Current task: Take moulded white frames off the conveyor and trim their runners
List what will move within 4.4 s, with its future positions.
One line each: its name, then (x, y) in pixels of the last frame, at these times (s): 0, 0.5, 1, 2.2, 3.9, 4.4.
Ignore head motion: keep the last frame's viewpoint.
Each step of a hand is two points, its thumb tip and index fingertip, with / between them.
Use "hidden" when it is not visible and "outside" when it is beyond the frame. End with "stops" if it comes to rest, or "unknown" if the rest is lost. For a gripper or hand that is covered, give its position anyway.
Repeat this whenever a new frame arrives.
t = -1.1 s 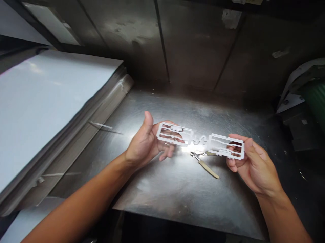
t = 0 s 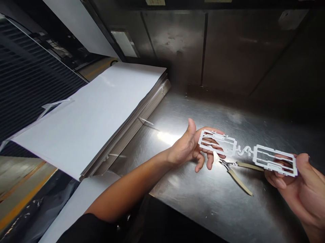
white moulded plastic frame: (217, 143) (217, 143) (215, 140) (202, 136) (207, 141) (217, 174)
white moulded plastic frame: (275, 161) (279, 163) (279, 165) (256, 165) (258, 152) (270, 158)
white S-shaped plastic runner: (245, 151) (245, 151) (241, 151) (224, 148) (233, 145) (245, 165)
left hand: (193, 114)/(223, 137) (192, 114)/(223, 137) (201, 115)/(217, 137) (194, 109)/(208, 128) (188, 112)/(219, 133) (227, 156)/(227, 160)
right hand: (293, 153)/(276, 163) (304, 153)/(278, 166) (313, 162)/(272, 165) (271, 181)/(281, 154) (271, 163)/(277, 141) (286, 156)/(286, 148)

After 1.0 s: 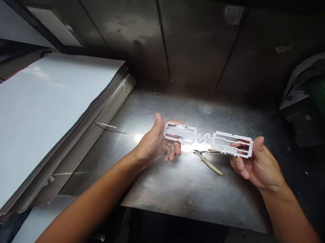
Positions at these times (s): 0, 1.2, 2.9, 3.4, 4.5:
white moulded plastic frame: (180, 133) (165, 131) (174, 135) (187, 165) (181, 124)
white moulded plastic frame: (233, 144) (216, 148) (217, 136) (227, 139) (227, 140)
white S-shaped plastic runner: (204, 138) (189, 139) (197, 135) (209, 151) (205, 130)
left hand: (161, 109)/(186, 130) (155, 103)/(173, 122) (138, 106)/(183, 126) (189, 146)/(194, 149) (175, 125)/(170, 128)
right hand: (254, 137)/(230, 145) (228, 160)/(234, 135) (231, 144)/(235, 125) (240, 136)/(241, 129) (243, 143)/(230, 132)

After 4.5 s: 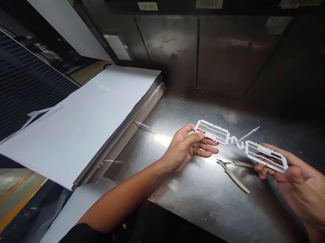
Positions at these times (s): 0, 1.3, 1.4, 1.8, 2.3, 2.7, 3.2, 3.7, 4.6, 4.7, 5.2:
white moulded plastic frame: (212, 132) (212, 130) (212, 130) (212, 131) (214, 131) (213, 131) (213, 133) (213, 142) (217, 149) (218, 152) (223, 157)
white moulded plastic frame: (266, 157) (269, 156) (269, 157) (270, 157) (267, 155) (268, 156) (272, 157) (261, 137) (276, 140) (280, 144) (283, 152)
white S-shaped plastic runner: (238, 142) (237, 141) (237, 142) (238, 143) (239, 143) (239, 143) (241, 144) (236, 138) (243, 144) (246, 147) (250, 153)
beige-handled cutting pliers: (234, 171) (234, 171) (234, 171) (234, 171) (234, 171) (234, 171) (234, 171) (234, 171) (248, 168) stops
left hand: (209, 133)/(201, 135) (209, 136)/(200, 134) (209, 136)/(200, 134) (209, 137)/(200, 135) (211, 137)/(203, 136) (211, 137)/(201, 136) (204, 124)/(208, 132) (218, 142)/(215, 138) (222, 151)/(218, 144) (223, 152)/(220, 146) (228, 158)/(225, 152)
right hand: (286, 163)/(265, 147) (268, 172)/(281, 145) (266, 169)/(280, 144) (267, 168)/(280, 144) (264, 164)/(270, 143) (265, 165)/(271, 145) (267, 165)/(275, 147) (261, 160)/(279, 139) (255, 170)/(239, 170) (250, 171)/(236, 169) (248, 172)/(234, 169)

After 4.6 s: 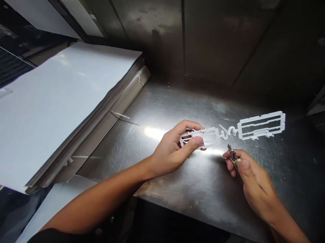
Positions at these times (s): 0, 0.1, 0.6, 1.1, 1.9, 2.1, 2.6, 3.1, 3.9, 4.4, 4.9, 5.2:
white moulded plastic frame: (201, 138) (202, 141) (207, 147) (208, 147) (207, 148) (203, 149) (193, 159) (181, 170) (183, 179) (189, 183) stops
white moulded plastic frame: (262, 126) (265, 130) (268, 138) (266, 141) (265, 142) (262, 142) (231, 148) (211, 121) (206, 137) (210, 142) stops
white S-shaped plastic runner: (228, 132) (231, 135) (235, 141) (235, 143) (235, 144) (232, 145) (220, 147) (205, 151) (236, 138) (241, 142) (243, 143) (242, 144)
beige-handled cutting pliers: (233, 156) (231, 156) (231, 157) (231, 156) (230, 156) (228, 157) (206, 172) (221, 171) (251, 155) (234, 156) stops
left hand: (206, 140)/(203, 132) (207, 141)/(205, 135) (212, 147)/(210, 141) (211, 148)/(210, 141) (213, 149)/(210, 142) (212, 146)/(207, 138) (225, 154)/(217, 155) (218, 140)/(203, 139) (214, 140)/(206, 143) (214, 145)/(207, 147) (215, 149)/(208, 148) (215, 148)/(209, 148)
right hand: (239, 158)/(224, 159) (234, 160)/(221, 158) (232, 161)/(219, 158) (231, 160)/(222, 165) (230, 159)/(226, 169) (227, 160)/(226, 171) (207, 176)/(210, 180) (211, 172)/(214, 164) (246, 157)/(240, 144) (233, 158)/(227, 143) (235, 158)/(238, 133) (234, 158)/(242, 132)

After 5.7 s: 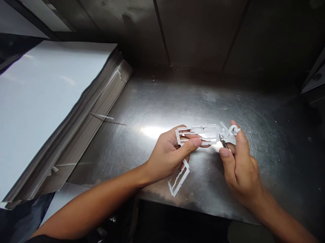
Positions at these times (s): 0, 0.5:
left hand: (203, 138)/(200, 141) (203, 133)/(190, 135)
right hand: (222, 147)/(232, 119) (228, 144)/(221, 124)

